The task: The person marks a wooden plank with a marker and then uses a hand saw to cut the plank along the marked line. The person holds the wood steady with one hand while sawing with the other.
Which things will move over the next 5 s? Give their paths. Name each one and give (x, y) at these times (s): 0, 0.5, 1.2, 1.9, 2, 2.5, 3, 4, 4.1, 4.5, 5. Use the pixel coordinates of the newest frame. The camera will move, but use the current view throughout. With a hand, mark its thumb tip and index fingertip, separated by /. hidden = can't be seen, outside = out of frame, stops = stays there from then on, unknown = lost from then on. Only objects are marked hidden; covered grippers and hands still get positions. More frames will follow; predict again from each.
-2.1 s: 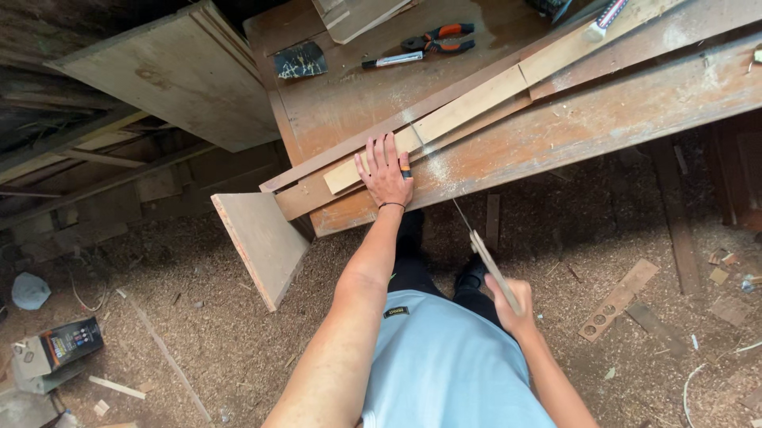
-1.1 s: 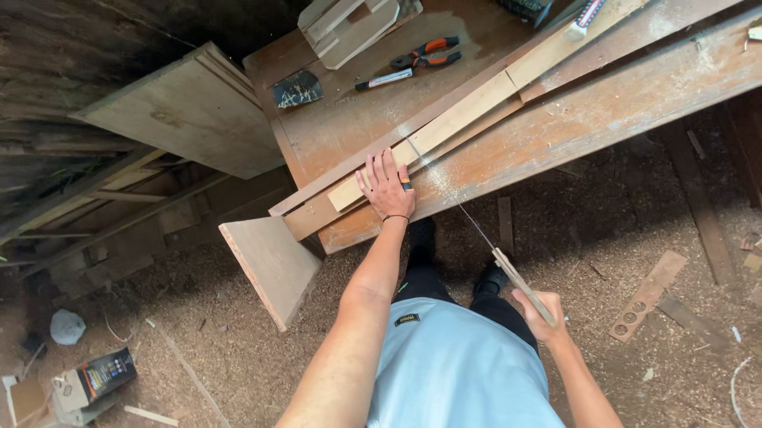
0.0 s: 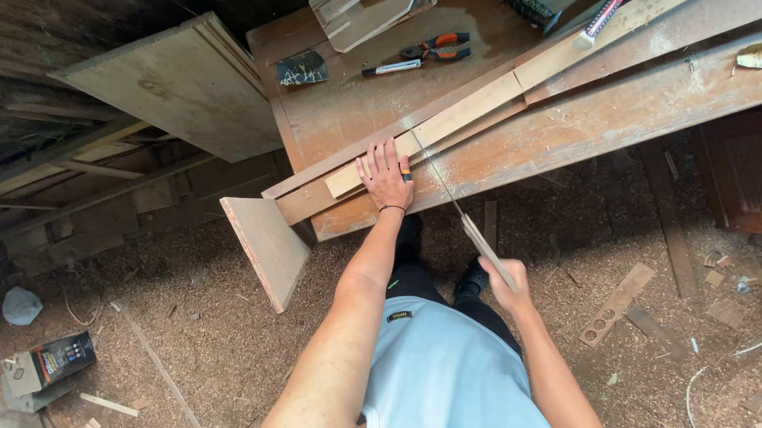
hand saw with wooden handle: (466, 220) (471, 226) (452, 198) (476, 235) (466, 221) (470, 223) (474, 229) (473, 222) (475, 227) (484, 233) (469, 216)
right hand: (482, 261)/(494, 283) (487, 267)/(498, 291) (472, 242)/(485, 263) (488, 270)/(498, 289) (481, 262)/(492, 283) (484, 264)/(497, 286) (487, 260)/(502, 284) (486, 258)/(498, 279) (486, 257)/(498, 275) (497, 271)/(508, 291) (483, 254)/(498, 275)

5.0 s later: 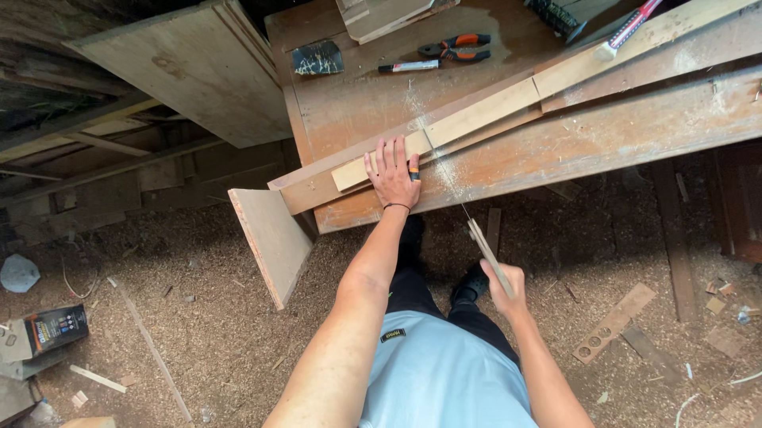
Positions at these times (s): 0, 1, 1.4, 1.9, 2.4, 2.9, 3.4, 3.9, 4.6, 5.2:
hand saw with wooden handle: (472, 222) (463, 206) (474, 214) (474, 220) (478, 230) (472, 222) (476, 227) (470, 221) (459, 200) (472, 228)
right hand: (482, 262)/(496, 285) (475, 247)/(487, 270) (486, 264)/(497, 276) (488, 259)/(501, 279) (490, 265)/(497, 281) (485, 262)/(494, 282) (489, 267)/(498, 285) (481, 264)/(494, 287) (472, 243)/(485, 268) (483, 262)/(493, 286)

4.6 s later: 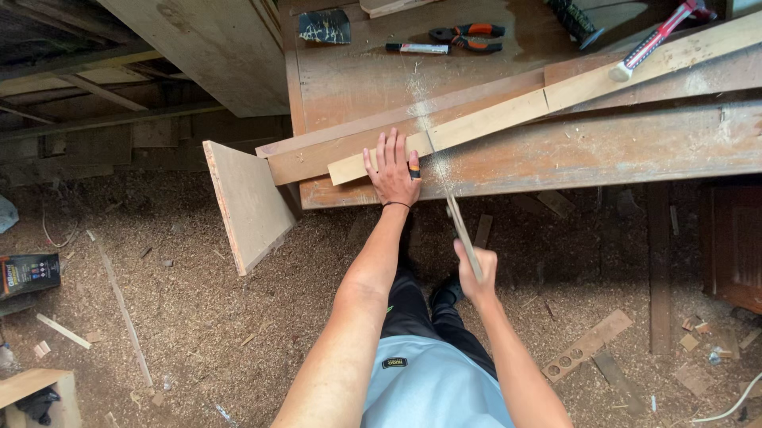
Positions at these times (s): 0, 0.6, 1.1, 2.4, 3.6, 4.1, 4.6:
hand saw with wooden handle: (451, 200) (460, 230) (462, 222) (459, 224) (451, 219) (448, 212) (442, 186)
left hand: (413, 151)/(402, 131) (413, 149)/(400, 130) (411, 148)/(399, 129) (412, 145)/(398, 124) (405, 144)/(392, 120) stops
right hand: (458, 244)/(466, 271) (465, 265)/(471, 290) (469, 265)/(475, 286) (461, 259)/(468, 279) (453, 262)/(459, 284) (453, 257)/(460, 281) (449, 232)/(459, 257)

